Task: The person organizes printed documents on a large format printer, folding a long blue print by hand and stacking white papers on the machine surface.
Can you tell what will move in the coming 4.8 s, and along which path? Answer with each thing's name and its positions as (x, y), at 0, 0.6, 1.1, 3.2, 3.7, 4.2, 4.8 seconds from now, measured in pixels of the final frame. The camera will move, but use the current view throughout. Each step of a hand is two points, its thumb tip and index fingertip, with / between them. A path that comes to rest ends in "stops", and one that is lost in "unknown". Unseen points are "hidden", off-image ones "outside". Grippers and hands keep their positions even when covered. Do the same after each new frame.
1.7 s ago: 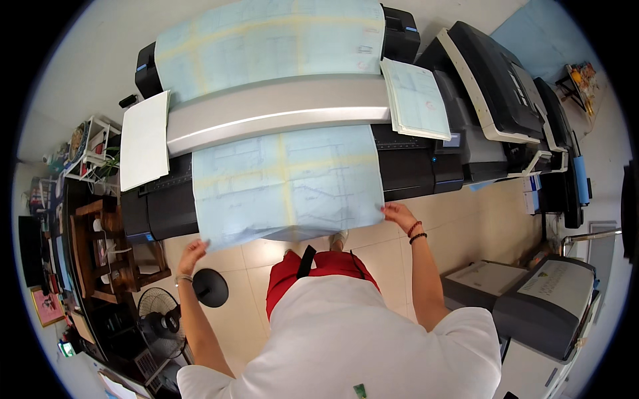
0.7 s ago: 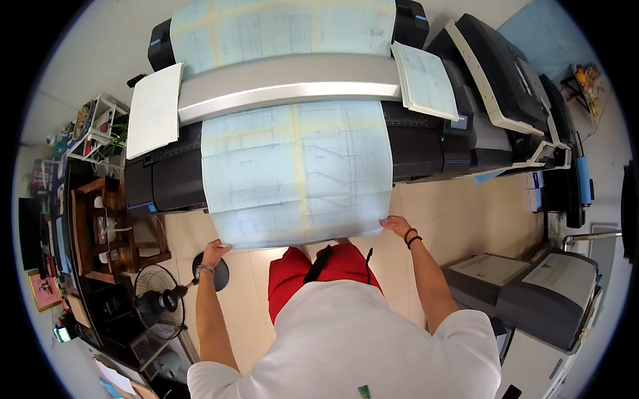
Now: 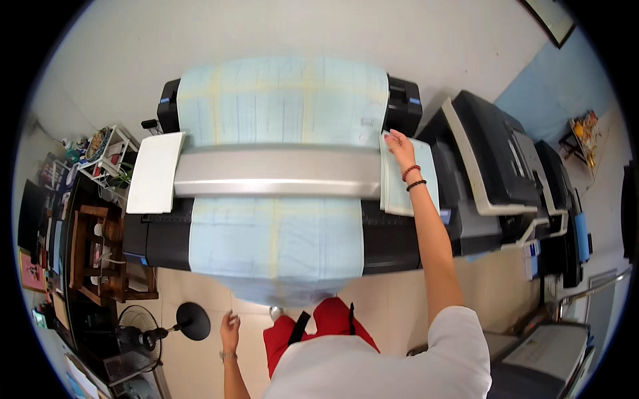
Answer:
left hand: (238, 319)/(232, 311) (264, 355)/(260, 350) (271, 349)/(266, 344) (290, 371)/(285, 368) (292, 370)/(287, 367) (290, 372)/(286, 368) (285, 377)/(281, 373)
right hand: (386, 138)/(390, 131) (384, 91)/(383, 93) (385, 90)/(383, 91) unknown

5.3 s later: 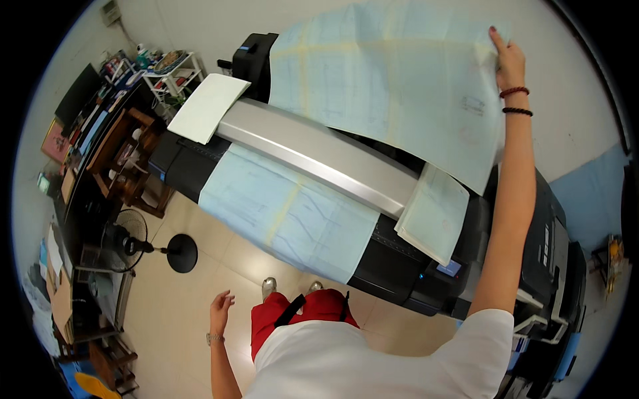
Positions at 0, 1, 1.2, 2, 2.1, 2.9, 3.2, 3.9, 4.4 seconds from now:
large blue print with yellow tape and white back: (389, 80) (349, 190) (346, 189) (318, 182) (317, 181) (330, 172) (329, 180) (311, 192) (308, 193)
left hand: (229, 298)/(230, 291) (267, 223)/(267, 217) (256, 231)/(255, 224) (260, 245)/(258, 239) (259, 246)/(255, 237) (348, 195)/(350, 174) (309, 190)/(308, 167) (261, 279)/(263, 270) (247, 256)/(246, 237)
right hand: (494, 35)/(491, 40) (418, 286)/(426, 280) (392, 280)/(410, 274) (326, 299)/(326, 292) (329, 301)/(331, 294) (334, 316)/(334, 304) (307, 309)/(318, 289) (334, 303)/(360, 272) (335, 271)/(342, 261)

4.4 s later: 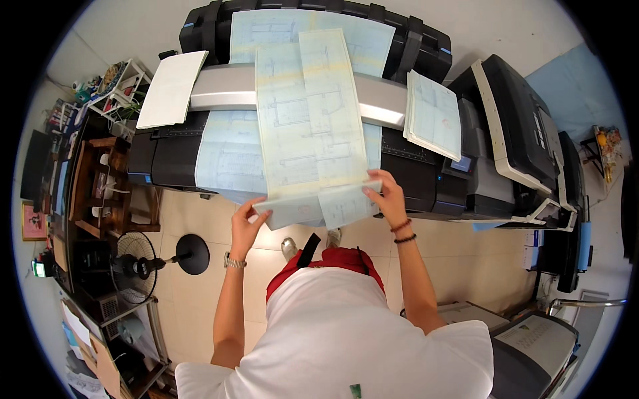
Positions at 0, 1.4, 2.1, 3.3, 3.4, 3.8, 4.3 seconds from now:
large blue print with yellow tape and white back: (312, 125) (310, 156) (335, 174) (339, 168) (340, 168) (326, 173) (177, 87)
left hand: (269, 212)/(261, 194) (267, 184)/(271, 183) (297, 211)/(273, 173) (331, 205)/(349, 185) (327, 202)/(348, 186) (281, 175)/(278, 168) (145, 89)/(146, 90)
right hand: (364, 192)/(367, 180) (367, 203)/(366, 195) (384, 182)/(388, 175) (379, 204)/(379, 201) (376, 205)/(376, 213) (403, 161)/(395, 168) (324, 149)/(319, 151)

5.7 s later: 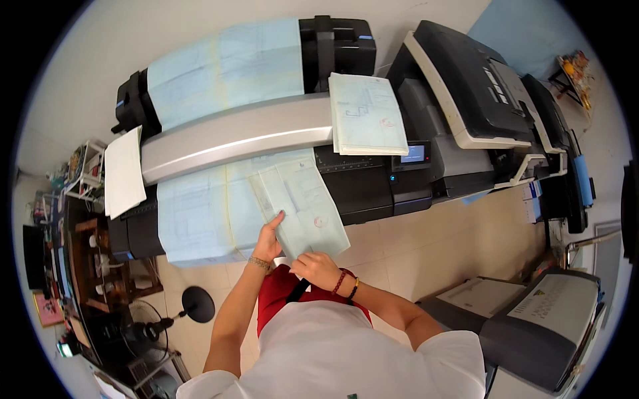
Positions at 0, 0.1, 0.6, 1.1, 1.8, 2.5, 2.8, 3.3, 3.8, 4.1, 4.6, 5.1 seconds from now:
wide blue print with red stamp: (302, 207) (292, 212) (256, 219) (232, 219) (258, 225) (242, 237) (233, 241) (233, 240) (237, 197) (256, 219) (265, 229) (262, 216)
left hand: (280, 210)/(291, 210) (274, 213)/(286, 212) (231, 219)/(244, 209) (210, 253)/(218, 238) (225, 267)/(231, 248) (144, 268)/(154, 260) (122, 276)/(129, 273) (112, 266)/(120, 269) (131, 258)/(139, 265) (172, 280)/(176, 287) (176, 268)/(160, 266) unknown
right hand: (295, 270)/(300, 267) (298, 273)/(302, 270) (292, 281)/(298, 285) (260, 217)/(271, 195) (272, 220)/(275, 206) (364, 195)/(375, 180) (386, 187)/(392, 180) (384, 162)/(388, 166) (395, 124)/(400, 127) (382, 161)/(386, 164) (370, 187)/(376, 189) (360, 188)/(369, 179)

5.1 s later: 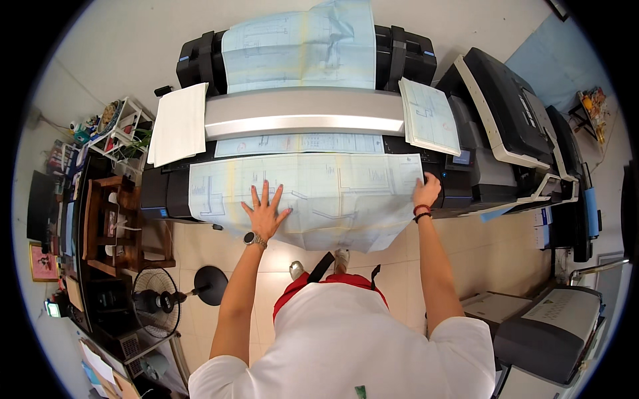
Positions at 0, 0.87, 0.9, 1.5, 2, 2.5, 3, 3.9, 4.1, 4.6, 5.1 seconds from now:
wide blue print with red stamp: (307, 199) (306, 189) (306, 188) (306, 180) (306, 181) hidden hidden (303, 180) (300, 182) (304, 180) (311, 178)

